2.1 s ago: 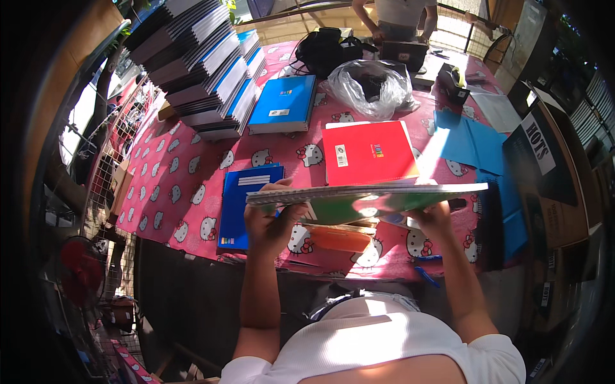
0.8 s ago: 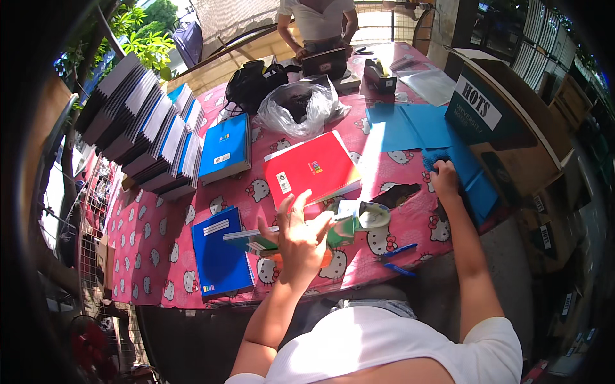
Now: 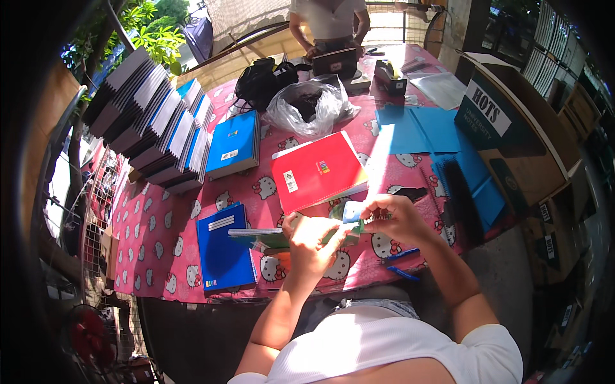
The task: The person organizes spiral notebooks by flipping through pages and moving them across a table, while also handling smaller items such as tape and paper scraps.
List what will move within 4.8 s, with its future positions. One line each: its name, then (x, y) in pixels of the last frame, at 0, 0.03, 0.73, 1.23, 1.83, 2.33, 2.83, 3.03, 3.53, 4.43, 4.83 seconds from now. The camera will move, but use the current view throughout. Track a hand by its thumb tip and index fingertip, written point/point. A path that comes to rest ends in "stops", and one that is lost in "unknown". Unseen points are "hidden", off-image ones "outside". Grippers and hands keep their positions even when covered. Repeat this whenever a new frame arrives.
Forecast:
green notebook: (293, 237) (293, 239) (289, 239) (292, 244) (330, 237) (345, 242) (345, 240) (348, 240) (346, 242) (291, 244) (294, 244)
black spiral binding coil: (386, 216) (386, 217) (388, 219) hidden hidden hidden hidden hidden hidden (400, 220) (387, 233)
left hand: (343, 231)/(339, 226) (343, 231)/(340, 226) (347, 240)/(343, 233) (349, 244)/(344, 238) (339, 232)/(335, 225) (337, 221)/(338, 217) (343, 221)/(343, 215) (347, 220)/(347, 214) (343, 226)/(340, 218) (340, 244)/(340, 234) (340, 253)/(332, 237)
right hand: (365, 229)/(362, 215) (364, 228)/(360, 214) (364, 225)/(359, 220) (363, 237)/(363, 235) (353, 234)/(356, 222) (348, 234)/(350, 220) (360, 239)/(364, 218) (362, 234)/(363, 221) (351, 231)/(355, 228) (357, 234)/(361, 227) (375, 219)/(377, 209)

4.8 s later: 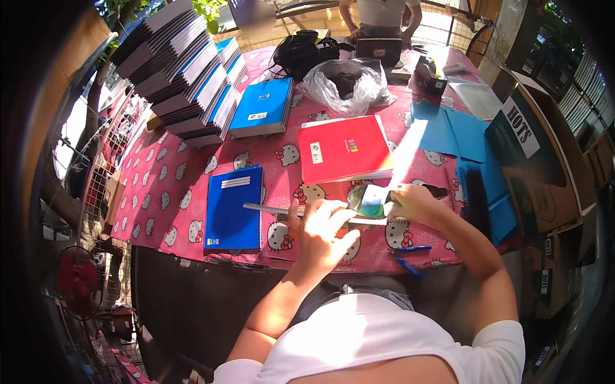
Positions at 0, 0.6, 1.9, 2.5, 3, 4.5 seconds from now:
green notebook: (312, 214) (306, 212) (334, 216) (325, 211) (322, 212) (337, 204)
blue and white slipper: (375, 201) (421, 194) (366, 163) (308, 180) (302, 176) (383, 159)
blue-handled pliers: (408, 258) (408, 258) (408, 258) (408, 258) (408, 258) (419, 265)
black spiral binding coil: (408, 223) (398, 218) (352, 206) (323, 205) (310, 203) (333, 184)
left hand: (357, 232)/(353, 214) (354, 224)/(352, 211) (317, 211)/(294, 200) (299, 209)/(274, 196) (284, 203)/(265, 190) (287, 189)/(278, 182)
right hand: (393, 208)/(397, 199) (395, 205)/(389, 190) (365, 189)/(356, 167) (335, 192)/(317, 170) (322, 188)/(310, 170) (412, 270)/(418, 254)

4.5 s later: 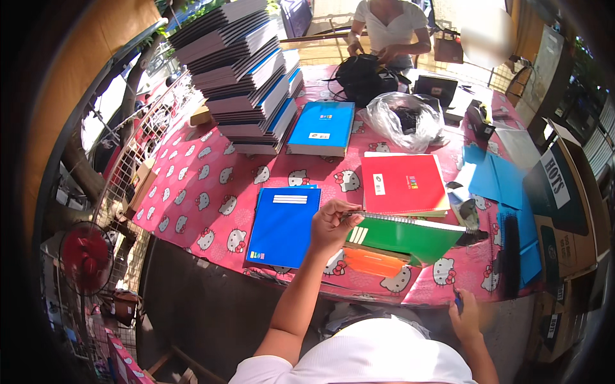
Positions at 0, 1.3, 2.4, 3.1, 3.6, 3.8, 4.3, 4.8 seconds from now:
green notebook: (404, 238) (276, 230) (281, 229) stops
blue-handled pliers: (458, 300) (441, 271) stops
black spiral binding coil: (407, 220) (243, 227) (251, 227) stops
left hand: (360, 218)/(353, 210) (237, 248)/(233, 251) (370, 249)/(379, 231) (370, 249)/(380, 231) (372, 247)/(379, 233) (367, 247)/(379, 233) (367, 248)/(383, 230) (365, 248)/(382, 229)
right hand: (452, 304)/(460, 289) (404, 219)/(399, 203) (373, 206)/(358, 198) (369, 204)/(359, 199) (373, 205)/(361, 202) (372, 204)/(361, 201) (375, 203)/(367, 201) (374, 206)/(374, 202)

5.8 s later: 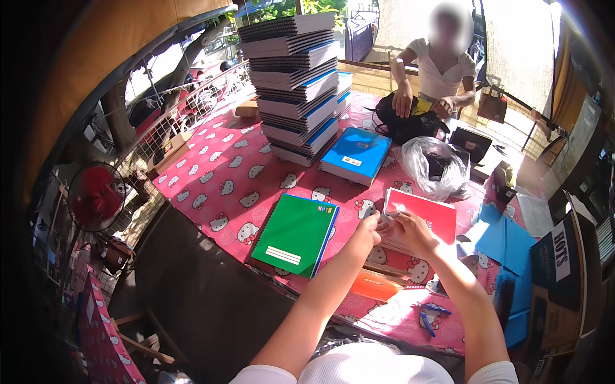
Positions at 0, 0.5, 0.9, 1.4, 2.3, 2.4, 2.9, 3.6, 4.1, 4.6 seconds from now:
red notebook: (421, 221) (424, 221) (421, 213) (435, 189) (415, 214) (414, 229) (382, 266) (392, 262) (388, 264) (380, 264)
left hand: (378, 207)/(383, 216) (387, 209)/(391, 210) (382, 224)/(369, 208) (404, 182)/(403, 174) (376, 206)/(372, 197) (369, 222)/(365, 211) (405, 299)/(425, 257) (426, 292)/(425, 284) (423, 295)/(422, 286) (414, 294)/(422, 283)
right hand: (397, 223)/(394, 218) (403, 219)/(401, 213) (410, 213)/(405, 202) (470, 194)/(497, 171) (435, 253)/(438, 243) (428, 273)/(433, 265) (401, 304)/(402, 294) (445, 298)/(448, 290) (439, 302)/(437, 294) (438, 299)/(442, 290)

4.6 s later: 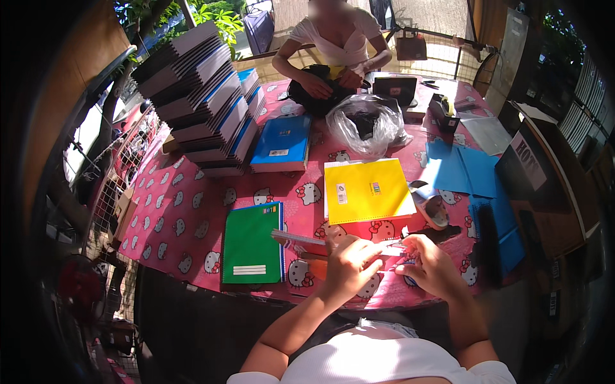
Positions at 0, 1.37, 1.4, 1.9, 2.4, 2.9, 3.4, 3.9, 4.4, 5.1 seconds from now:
red notebook: (327, 249) (332, 250) (331, 251) (338, 253) (333, 259) (336, 257) (352, 254) (351, 252) (352, 251) (339, 248)
blue and white slipper: (430, 204) hidden hidden (431, 199) (432, 182) (412, 212) (414, 201) (392, 215) (351, 220) (328, 213)
black spiral binding coil: (418, 253) hidden hidden (421, 252) (417, 254) (409, 250) (393, 246) (383, 247) (367, 242) (343, 241)
left hand: (380, 262)/(383, 248) (385, 250)/(380, 234) (385, 250)/(379, 234) (380, 263)/(375, 246) (379, 261)/(370, 249) (382, 256)/(366, 246) (358, 251)/(344, 238) (344, 248)/(326, 239) (325, 245)/(308, 235) (297, 237)/(285, 220)
right hand: (408, 258)/(407, 248) (401, 246)/(403, 241) (400, 247)/(402, 241) (440, 219)/(451, 210) (433, 206)/(438, 197) (403, 236)/(403, 222) (394, 232)/(385, 214) (380, 236)/(371, 218) (365, 231)/(355, 216) (345, 224)/(333, 212)

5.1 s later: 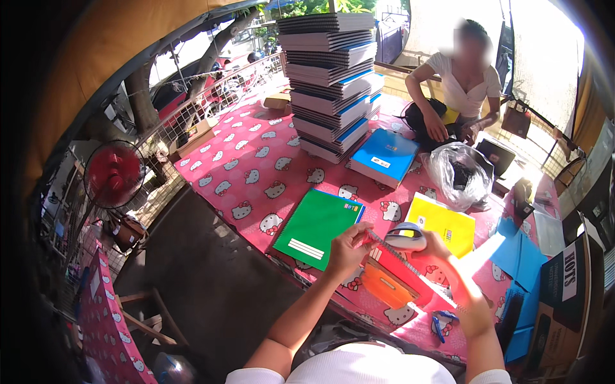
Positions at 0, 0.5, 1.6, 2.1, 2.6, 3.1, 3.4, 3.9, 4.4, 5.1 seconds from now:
red notebook: (402, 271) (399, 273) (399, 273) (413, 271) (438, 280) (430, 259) (400, 261) (248, 270) (308, 224) (315, 224)
blue and white slipper: (406, 237) (396, 235) (483, 264) stops
blue-handled pliers: (441, 324) (441, 324) (441, 324) (437, 326) (435, 340) (444, 288) (426, 293) (429, 315) stops
black spiral binding coil: (408, 266) (401, 264) (404, 269) (418, 261) (442, 274) (456, 246) (447, 249) (304, 275) (330, 247) (347, 228)
left hand: (372, 244)/(370, 225) (367, 243)/(369, 229) (366, 244)/(365, 235) (382, 240)/(381, 230) (414, 252)/(415, 240) (437, 260)/(437, 254) (421, 255)/(422, 251) (293, 191)/(282, 195) (346, 236)/(337, 217) (382, 279)/(385, 261)
right hand: (410, 253)/(406, 238) (413, 252)/(406, 231) (459, 309)/(466, 300) (426, 340)/(445, 328) (431, 343)/(441, 331) (439, 297)/(449, 281) (441, 293)/(428, 285) (428, 290)/(430, 279) (413, 242)/(408, 231) (397, 249)/(393, 238)

